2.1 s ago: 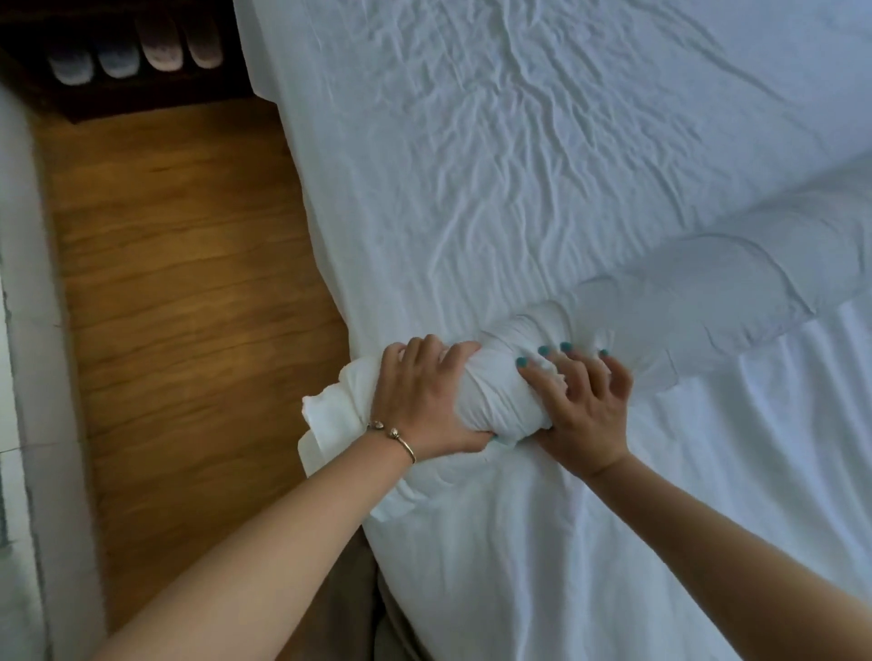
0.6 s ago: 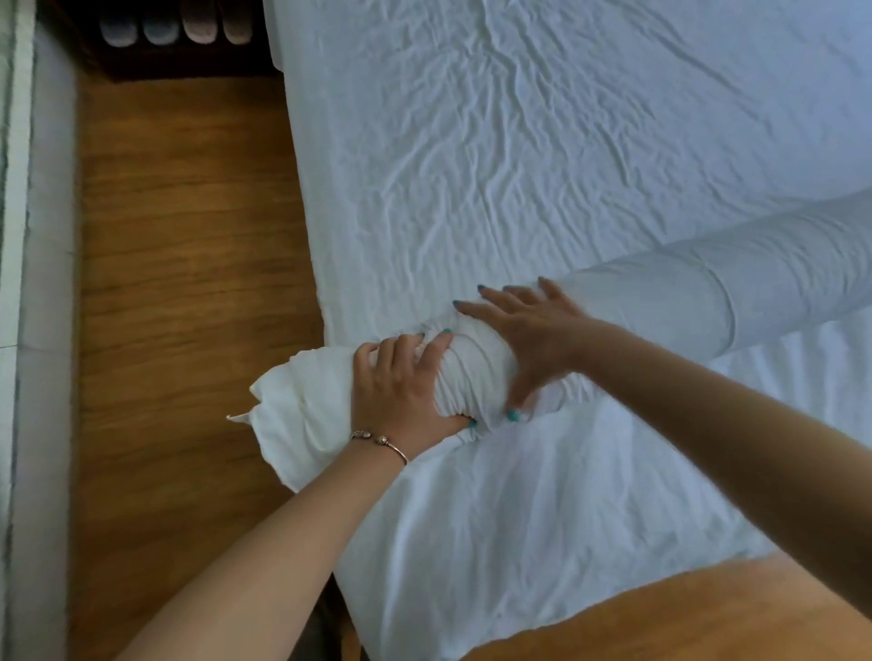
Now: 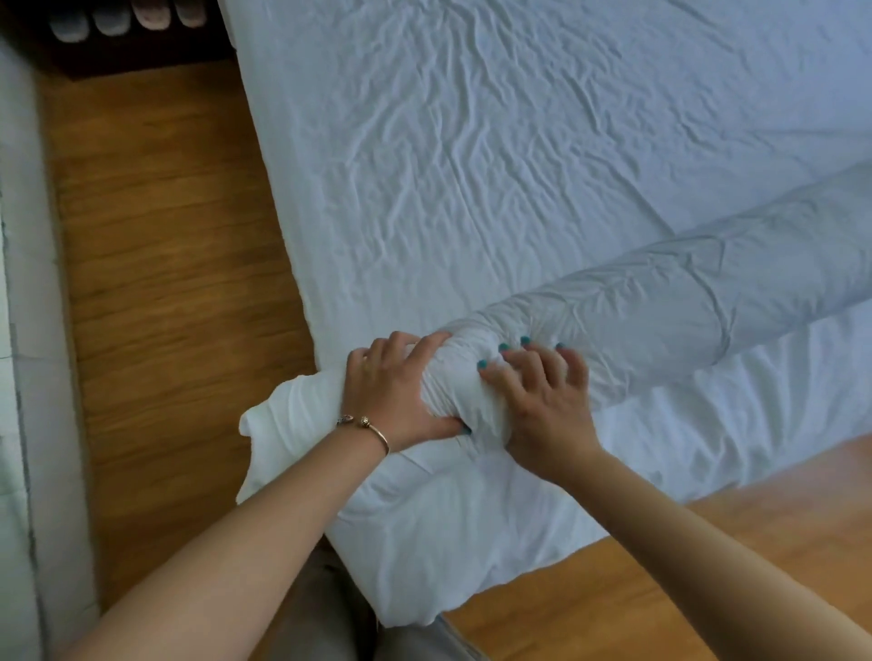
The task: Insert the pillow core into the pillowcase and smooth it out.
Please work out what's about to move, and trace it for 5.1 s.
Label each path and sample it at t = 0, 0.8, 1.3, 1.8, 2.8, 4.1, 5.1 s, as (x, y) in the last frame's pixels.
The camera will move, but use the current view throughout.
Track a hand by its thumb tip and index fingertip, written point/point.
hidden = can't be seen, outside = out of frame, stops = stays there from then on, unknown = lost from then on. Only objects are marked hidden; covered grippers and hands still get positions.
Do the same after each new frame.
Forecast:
rolled white duvet with its cover: (627, 324) (714, 368) (737, 348) (776, 361) (767, 419) (708, 404) (702, 396)
left hand: (471, 428)/(446, 334) (473, 511)/(480, 393) (428, 514)/(473, 411) (525, 448)/(592, 460) (537, 491)/(596, 536) (577, 593)/(582, 576) (584, 589)/(583, 568)
right hand: (506, 417)/(489, 365) (508, 453)/(507, 418) (453, 449)/(495, 422) (479, 465)/(531, 447) (502, 479)/(550, 578) (500, 520)/(487, 535) (480, 526)/(479, 534)

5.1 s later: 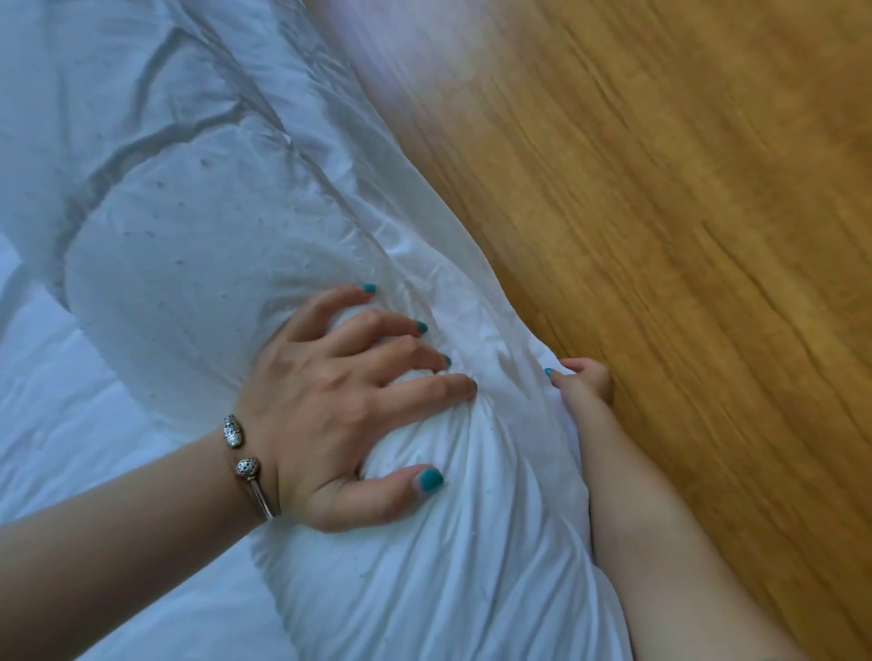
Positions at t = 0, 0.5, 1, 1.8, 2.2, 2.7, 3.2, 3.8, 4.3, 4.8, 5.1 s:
rolled white duvet with its cover: (191, 204) (194, 205) (194, 217) (50, 186) (27, 153) outside (63, 202) outside outside outside outside
left hand: (444, 446)/(459, 378) (431, 450)/(453, 375) (426, 467)/(440, 395) (404, 502)/(413, 423) (426, 501)/(432, 408) (352, 487)/(269, 490) (295, 599)/(358, 562) (235, 580)/(277, 595) (242, 577)/(275, 604) (263, 615)/(290, 644) outside
right hand: (545, 374)/(559, 367) (571, 373)/(568, 366) (579, 369)/(588, 373) outside (644, 621)/(636, 653) outside/(469, 659) (404, 635)/outside outside outside outside outside

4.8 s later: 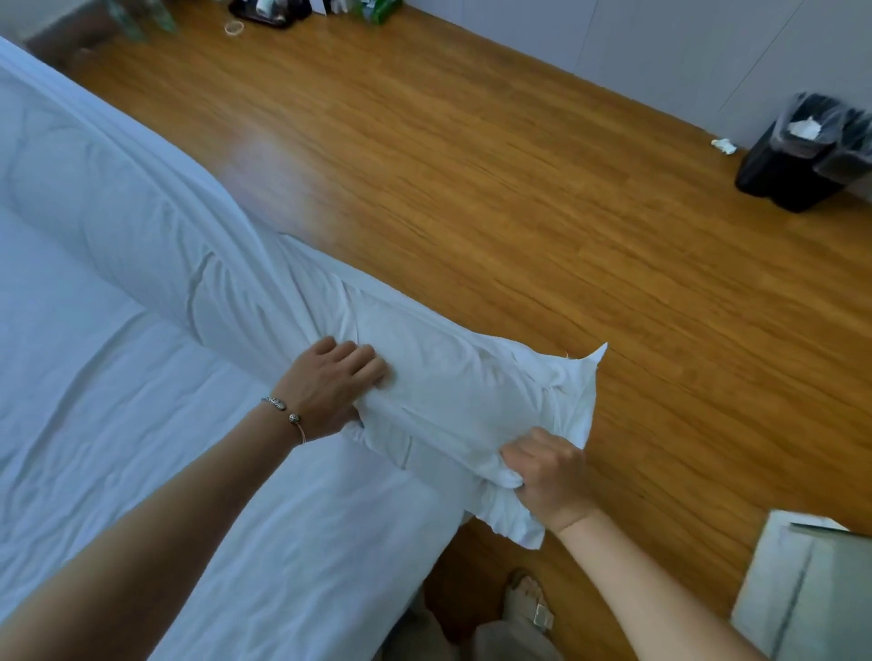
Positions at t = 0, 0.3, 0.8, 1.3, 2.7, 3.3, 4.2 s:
rolled white duvet with its cover: (218, 286) (239, 290) (276, 316) (290, 341) (200, 323) (172, 298) (94, 284)
left hand: (352, 415)/(377, 375) (432, 466)/(454, 431) (421, 454)/(436, 452) (414, 468)/(436, 454) (375, 506)/(381, 487) (311, 383)/(318, 365) (177, 386)/(178, 383)
right hand: (527, 465)/(512, 469) (513, 476)/(507, 471) (557, 438)/(550, 444) (566, 558)/(567, 537) (426, 499)/(438, 390) (420, 502)/(435, 392) (327, 418)/(392, 407)

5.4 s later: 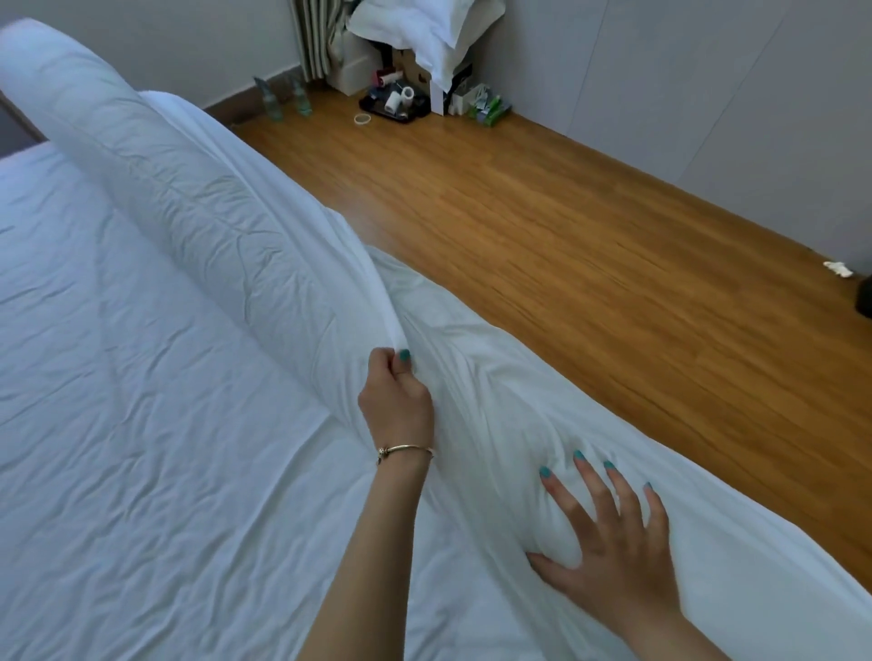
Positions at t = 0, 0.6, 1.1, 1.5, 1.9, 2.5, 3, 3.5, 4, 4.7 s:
rolled white duvet with its cover: (368, 354) (323, 350) (369, 381) (480, 445) (571, 508) (629, 496) (572, 464) (563, 465) (580, 487) (538, 482)
left hand: (389, 355)/(401, 369) (294, 436)/(302, 452) (533, 490)/(536, 449) outside/(743, 595) outside/(757, 630) outside/(806, 569) outside/(798, 581) (794, 582)/(746, 541) (779, 580)/(730, 545) (779, 599)/(729, 573)
right hand: (526, 562)/(549, 477) (524, 561)/(546, 480) (580, 592)/(590, 511) outside/(782, 618) outside/(836, 611) outside/(837, 652) (770, 506)/(729, 540) (735, 529)/(729, 546) (706, 511)/(685, 518) (652, 509)/(653, 520)

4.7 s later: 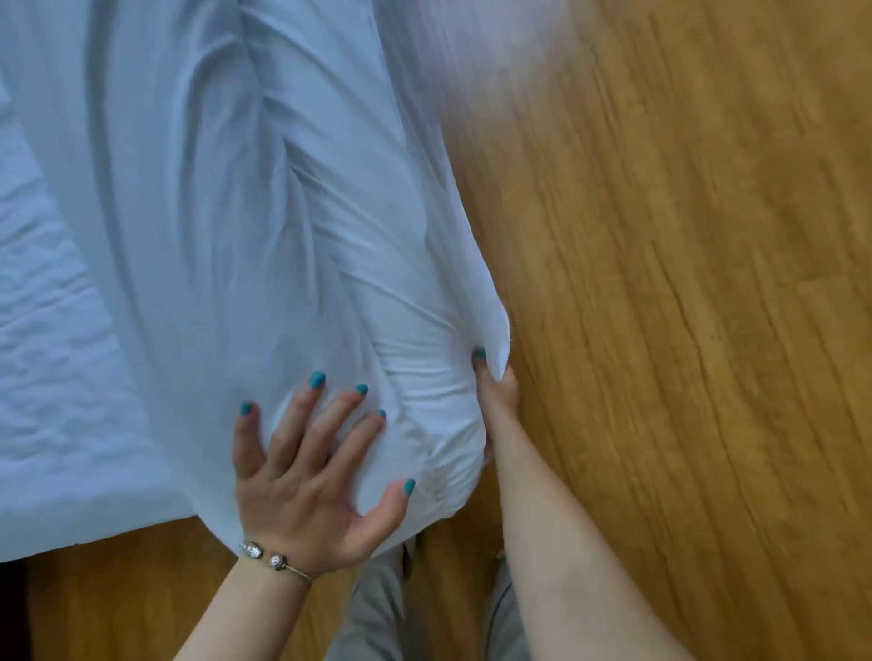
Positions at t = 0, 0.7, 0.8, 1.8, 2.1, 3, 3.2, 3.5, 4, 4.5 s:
rolled white duvet with its cover: (238, 191) outside outside outside outside outside outside outside outside outside
left hand: (399, 463)/(370, 406) (192, 521)/(316, 422) (162, 486)/(322, 421) (155, 461)/(263, 437) (134, 476)/(247, 449) (82, 453)/(251, 378) (44, 444)/(178, 382) (56, 406)/(51, 402) (1, 460)/(86, 392) (263, 554)/(279, 467)
right hand: (475, 353)/(474, 366) (216, 574)/(382, 494) (232, 547)/(387, 498) (187, 552)/(211, 554) (205, 601)/(232, 549) (129, 492)/(256, 461) (108, 498)/(185, 500) outside/(109, 463) outside/(69, 517) outside/(356, 598)

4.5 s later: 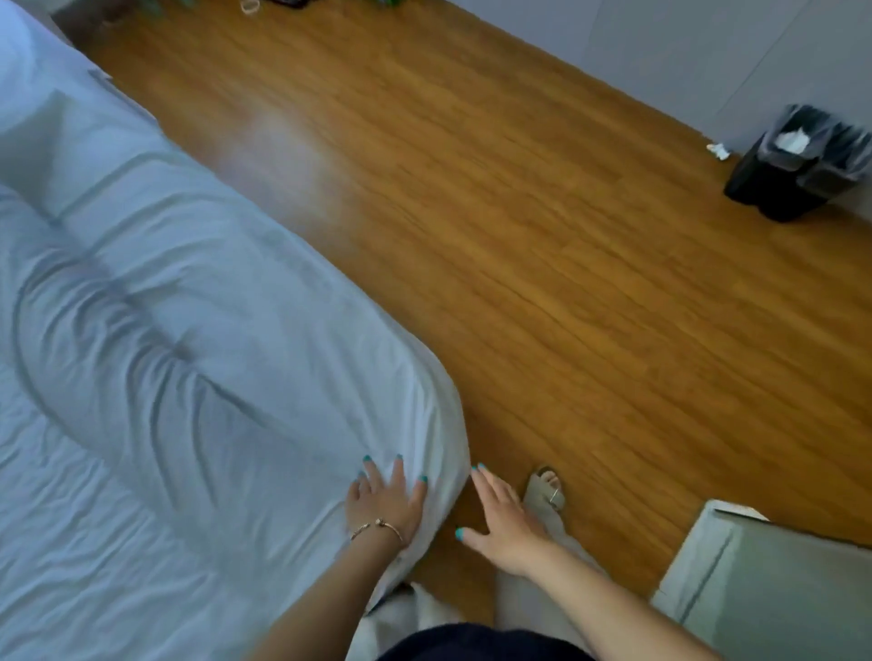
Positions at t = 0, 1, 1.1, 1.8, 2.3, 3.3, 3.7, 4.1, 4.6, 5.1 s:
rolled white duvet with its cover: (150, 368) (79, 348) (79, 348) (79, 348) (79, 348) (79, 348) outside outside outside outside
left hand: (420, 476)/(395, 451) (467, 144)/(460, 169) (451, 123)/(443, 147) outside/(285, 10) outside outside outside outside outside outside
right hand: (460, 525)/(472, 467) (489, 142)/(496, 145) (469, 114)/(477, 120) outside outside outside outside outside outside outside

